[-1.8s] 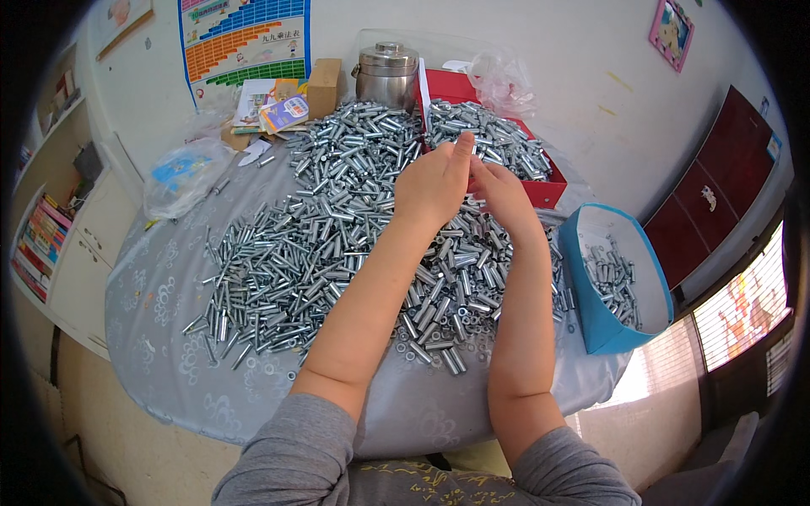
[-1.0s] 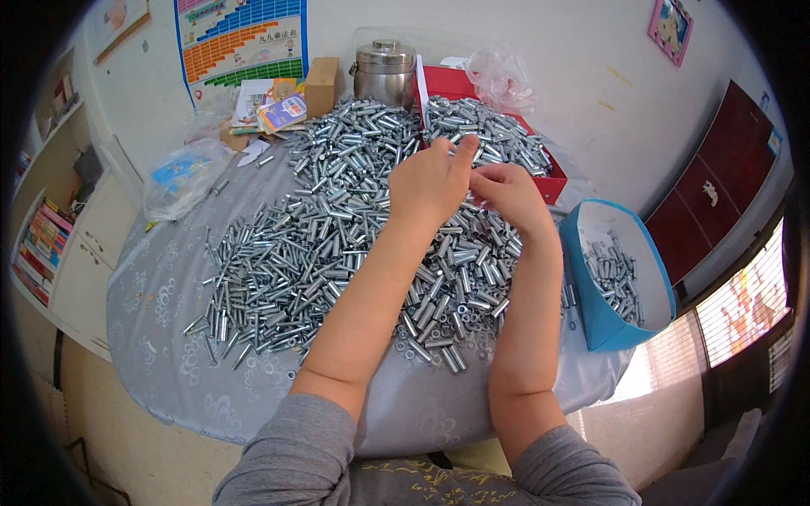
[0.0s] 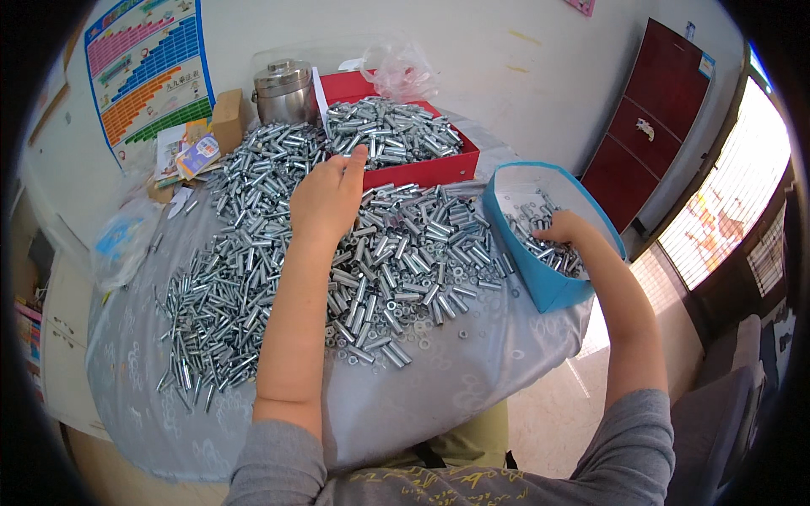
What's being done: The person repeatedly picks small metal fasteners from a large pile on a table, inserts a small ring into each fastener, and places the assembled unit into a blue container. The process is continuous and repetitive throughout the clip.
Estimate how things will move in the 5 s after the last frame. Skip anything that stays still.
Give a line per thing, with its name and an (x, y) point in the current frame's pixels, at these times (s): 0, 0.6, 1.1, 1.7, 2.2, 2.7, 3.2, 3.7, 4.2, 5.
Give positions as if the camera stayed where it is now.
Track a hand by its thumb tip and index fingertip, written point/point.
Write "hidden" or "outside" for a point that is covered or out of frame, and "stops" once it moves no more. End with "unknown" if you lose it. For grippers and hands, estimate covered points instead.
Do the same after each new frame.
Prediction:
silver expansion bolt: hidden hidden (549, 195) (342, 132) (347, 163) (353, 167) (362, 165) (318, 169) (298, 190) (329, 195)
left hand: (361, 148)/(350, 180) (367, 154)/(358, 187) (379, 153)/(372, 188) (312, 124)/(321, 121) (331, 132)/(330, 133) (330, 130)/(335, 141) (340, 132)/(343, 143) (287, 109)/(311, 133) (254, 134)/(289, 150) (295, 129)/(313, 147)
right hand: (533, 237)/(553, 225) (533, 214)/(536, 217) (547, 200)/(544, 192) (332, 135)/(334, 125) (354, 135)/(339, 150) (358, 161)/(341, 163) (362, 147)/(348, 155) (324, 149)/(313, 161) (304, 172)/(295, 181) (318, 171)/(305, 175)

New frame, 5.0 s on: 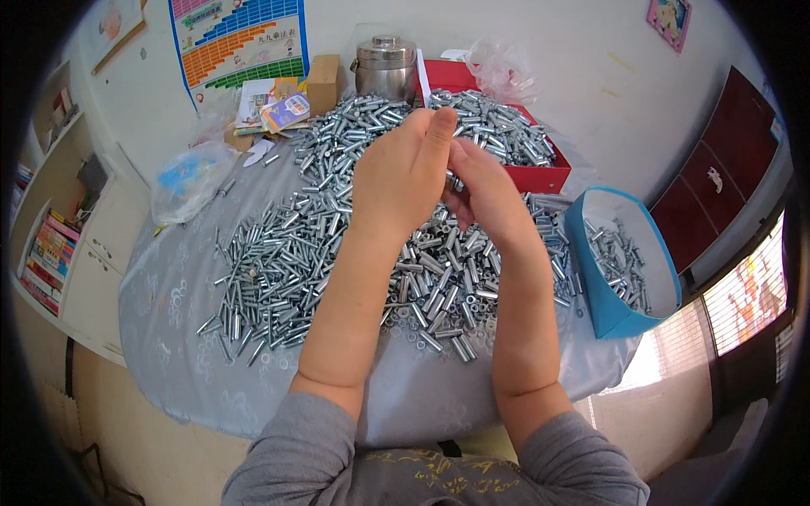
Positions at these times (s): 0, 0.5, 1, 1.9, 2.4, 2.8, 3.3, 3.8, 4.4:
left hand: (444, 108)/(440, 128) (441, 119)/(428, 138) (435, 125)/(422, 154) (449, 139)/(433, 168) (445, 139)/(431, 166) (444, 141)/(428, 167) (440, 136)/(425, 166) (445, 140)/(431, 169) (430, 150)/(404, 168)
right hand: (446, 153)/(427, 154) (448, 152)/(425, 156) (445, 167)/(423, 165) (445, 167)/(430, 174) (449, 171)/(433, 166) (451, 166)/(437, 176) (465, 162)/(461, 179) (434, 184)/(428, 187) (495, 197)/(504, 182)

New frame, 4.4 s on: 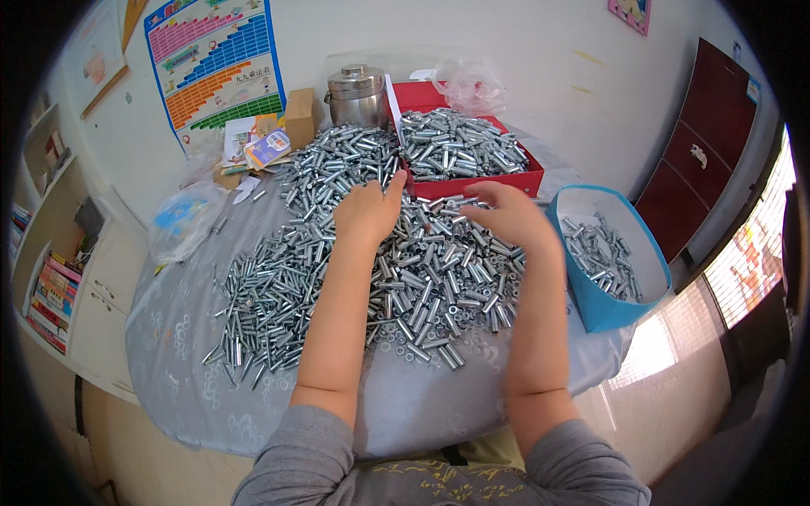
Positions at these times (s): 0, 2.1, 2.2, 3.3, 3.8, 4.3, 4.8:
silver expansion bolt: hidden (458, 178) (453, 175) hidden (400, 161) (420, 171) (419, 171)
left hand: (398, 173)/(378, 193) (401, 150)/(410, 178) (398, 147)/(411, 174) (393, 146)/(400, 154) (411, 151)/(397, 157) (414, 154)/(404, 172) (423, 158)/(415, 179)
right hand: (465, 210)/(473, 194) (464, 159)/(433, 176) (458, 155)/(427, 171) (404, 154)/(392, 152) (414, 176)/(413, 179) (422, 173)/(422, 181) (430, 172)/(423, 179)

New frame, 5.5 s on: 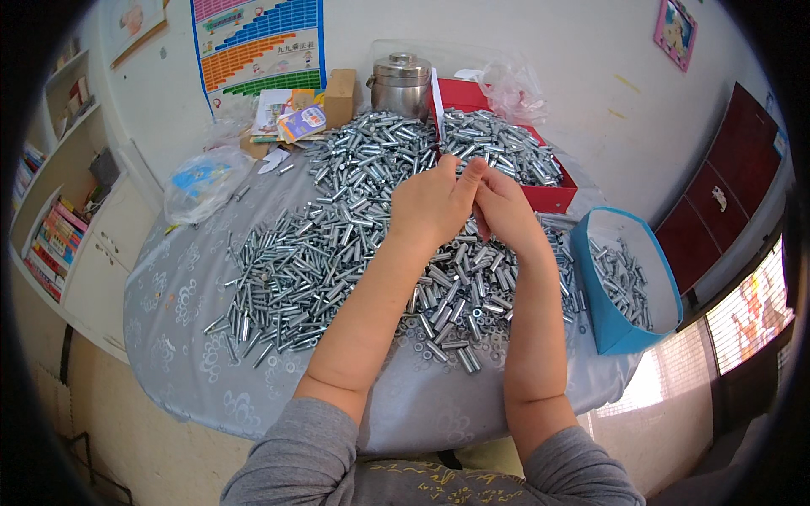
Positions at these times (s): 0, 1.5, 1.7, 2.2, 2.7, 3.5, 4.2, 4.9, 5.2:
left hand: (481, 160)/(454, 181) (468, 160)/(445, 190) (470, 161)/(448, 196) (452, 163)/(414, 167) (472, 155)/(449, 179) (501, 168)/(477, 159) (504, 165)/(482, 150) (489, 154)/(487, 160) (470, 143)/(481, 168)
right hand: (470, 181)/(466, 182) (460, 180)/(452, 192) (455, 196)/(448, 203) (503, 194)/(510, 184) (621, 266)/(627, 259) (608, 203)/(608, 201) (486, 168)/(475, 181) (495, 165)/(493, 192) (489, 169)/(492, 191)

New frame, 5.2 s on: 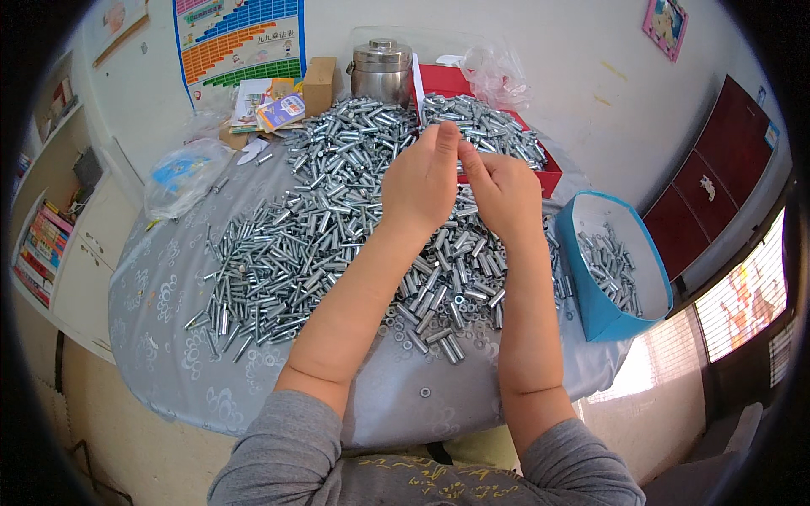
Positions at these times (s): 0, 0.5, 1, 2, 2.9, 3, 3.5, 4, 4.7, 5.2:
silver expansion bolt: (459, 162) (463, 160) (462, 161) (467, 151) (452, 183) (453, 181) (450, 189) hidden hidden hidden
left hand: (443, 121)/(456, 150) (425, 109)/(458, 152) (455, 130)/(449, 149) (481, 155)/(464, 130) (442, 138)/(438, 164) (443, 136)/(438, 161) (443, 141)/(431, 168) (433, 141)/(424, 167) stops
right hand: (464, 149)/(469, 173) (465, 155)/(468, 176) (468, 159)/(471, 184) (474, 150)/(467, 173) (458, 166)/(444, 175) (459, 158)/(446, 170) (450, 165)/(430, 168) (448, 169)/(426, 173) (452, 163)/(441, 179) (442, 174)/(436, 178)

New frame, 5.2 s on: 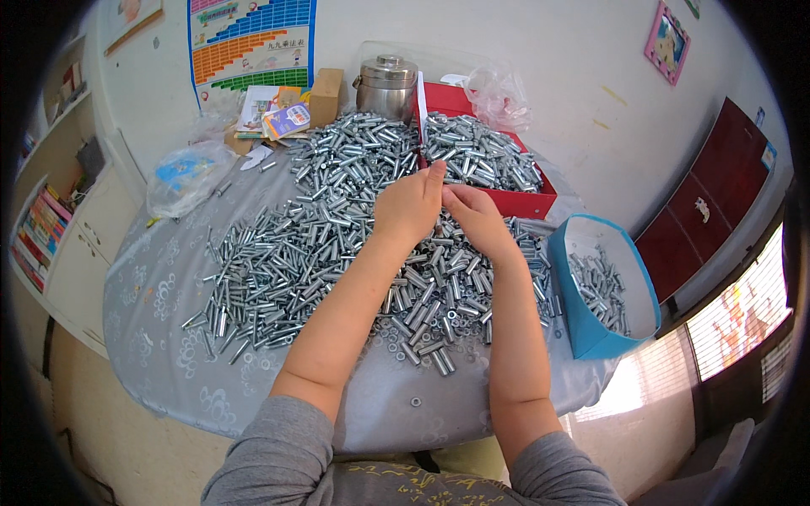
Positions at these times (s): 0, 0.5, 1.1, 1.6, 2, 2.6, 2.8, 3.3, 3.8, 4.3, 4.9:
silver expansion bolt: hidden hidden hidden (584, 244) (477, 195) (473, 184) (471, 179) (465, 165) (452, 193) (461, 201) (457, 205)
left hand: (440, 164)/(430, 191) (410, 156)/(388, 172) (451, 173)/(428, 197) (449, 167)/(430, 196) (476, 172)/(470, 163) (483, 172)/(475, 146) (498, 161)/(478, 151) (482, 170)/(469, 143) (456, 160)/(455, 149) (461, 166)/(460, 156) (460, 169)/(460, 167)
right hand: (444, 194)/(438, 197) (483, 201)/(488, 190) (581, 263)/(579, 259) (584, 234)/(578, 239) (491, 177)/(480, 181) (469, 172)/(451, 185) (488, 163)/(473, 169) (470, 172)/(454, 172) (464, 177)/(446, 176) (469, 189)/(452, 181) (467, 189)/(450, 187)

